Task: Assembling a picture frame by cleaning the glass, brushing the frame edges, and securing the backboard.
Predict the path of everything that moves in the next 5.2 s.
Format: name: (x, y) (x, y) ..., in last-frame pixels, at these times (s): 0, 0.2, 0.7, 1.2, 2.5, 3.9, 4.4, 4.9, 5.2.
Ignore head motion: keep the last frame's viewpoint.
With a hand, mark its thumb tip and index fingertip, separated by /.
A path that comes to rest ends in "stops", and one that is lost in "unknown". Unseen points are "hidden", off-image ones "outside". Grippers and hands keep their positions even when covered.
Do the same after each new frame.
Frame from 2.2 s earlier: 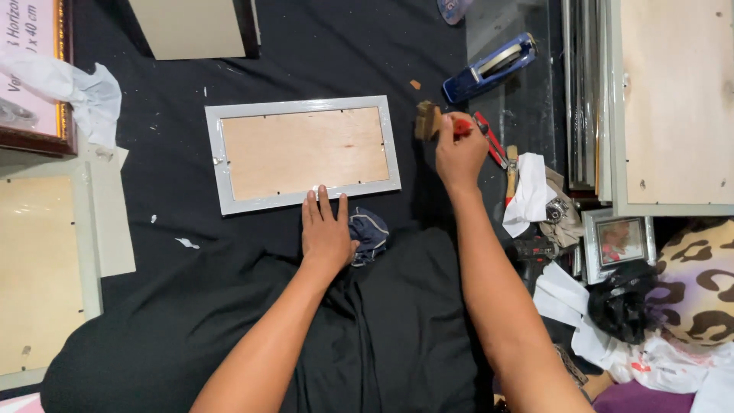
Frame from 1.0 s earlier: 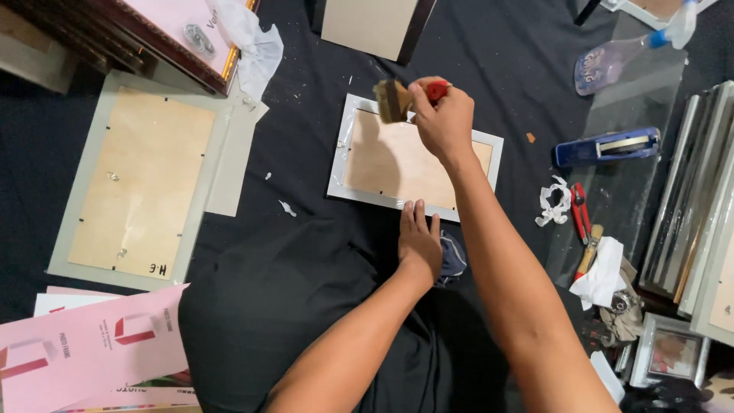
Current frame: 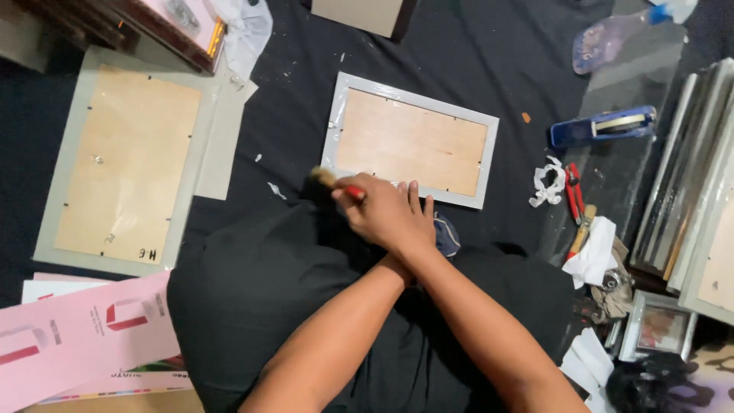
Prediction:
wide paintbrush with red-tipped handle: (335, 184) (370, 180) (547, 192) (505, 197) stops
dark blue cloth: (446, 235) (446, 235) (457, 255) (460, 234) (371, 175) (473, 214) (468, 135) (387, 118) (361, 108)
left hand: (435, 243)/(430, 212) (442, 255)/(437, 221) (440, 271)/(452, 222) (436, 224)/(428, 212) (333, 183)/(322, 126) (359, 163)/(357, 114) (337, 186)/(330, 128) (328, 180)/(331, 127) (325, 182)/(332, 130)
right hand: (342, 198)/(337, 189) (382, 181)/(377, 176) (533, 207)/(537, 192) (476, 234)/(485, 201) (349, 200)/(352, 175) (448, 220)/(448, 214) (471, 135)/(481, 125) (393, 125)/(394, 113) (351, 128)/(339, 109)

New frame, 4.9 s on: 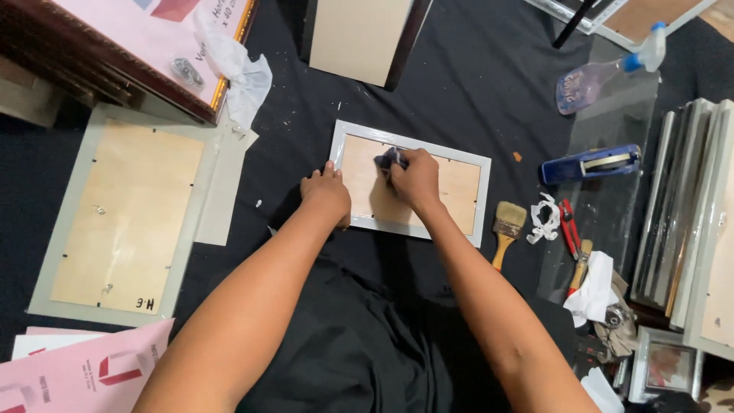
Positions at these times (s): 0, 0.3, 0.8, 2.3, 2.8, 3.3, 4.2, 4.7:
small grey-backed picture frame with gold edge: (408, 184) (408, 184) (408, 184) (408, 184) (408, 184) (408, 184) (410, 194) (431, 185)
dark blue cloth: (390, 163) (360, 156) (354, 187) (413, 270) (466, 267) (489, 290) (555, 298) (555, 298)
left hand: (335, 223)/(336, 171) (332, 226)/(338, 174) (321, 181)/(324, 181) (314, 193)/(334, 162) (322, 197)/(333, 164) (322, 199)/(330, 164) (344, 186)/(317, 154) (359, 177)/(350, 162)
right hand: (396, 168)/(396, 157) (356, 172)/(344, 155) (373, 179)/(371, 175) (404, 260)/(402, 244) (444, 256)/(440, 232) (489, 262)/(490, 256) (491, 214)/(497, 203) (516, 229)/(519, 206)

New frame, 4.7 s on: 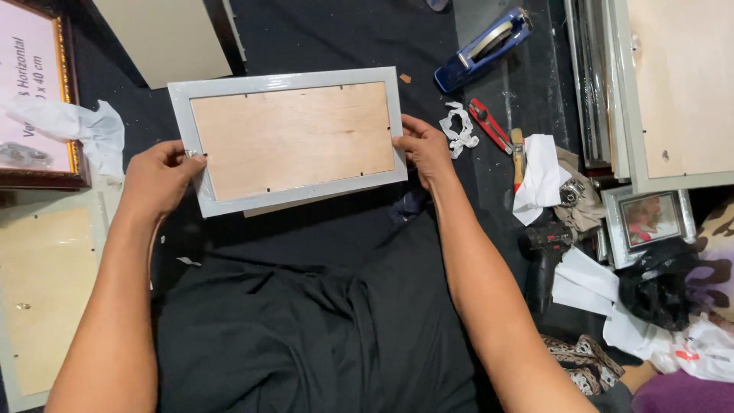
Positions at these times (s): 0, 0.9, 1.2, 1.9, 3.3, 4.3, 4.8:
small grey-backed picture frame with gold edge: (291, 139) (255, 169) (259, 181) (248, 181) (251, 184) (274, 172) (290, 177)
dark blue cloth: (409, 205) (409, 205) (409, 205) (374, 185) (373, 209) (405, 185) hidden
left hand: (199, 164)/(192, 153) (174, 162)/(157, 129) (187, 155)/(126, 93) (316, 191)/(264, 155) (321, 199)/(251, 145) (182, 113)/(118, 90) (160, 137)/(159, 138)
right hand: (398, 143)/(397, 119) (354, 226)/(367, 226) (354, 232)/(368, 228) (382, 172)/(382, 174) (388, 228)/(373, 219) (376, 216)/(376, 213) (379, 133)/(380, 140)

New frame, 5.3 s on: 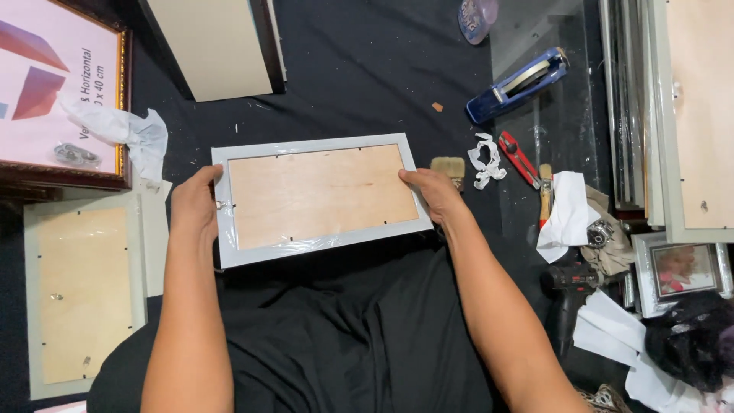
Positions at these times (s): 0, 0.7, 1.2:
left hand: (222, 168)/(216, 167) (259, 165)/(243, 182) (259, 165)/(244, 182)
right hand: (388, 170)/(406, 170) (399, 176)/(404, 176) (402, 177)/(408, 178)

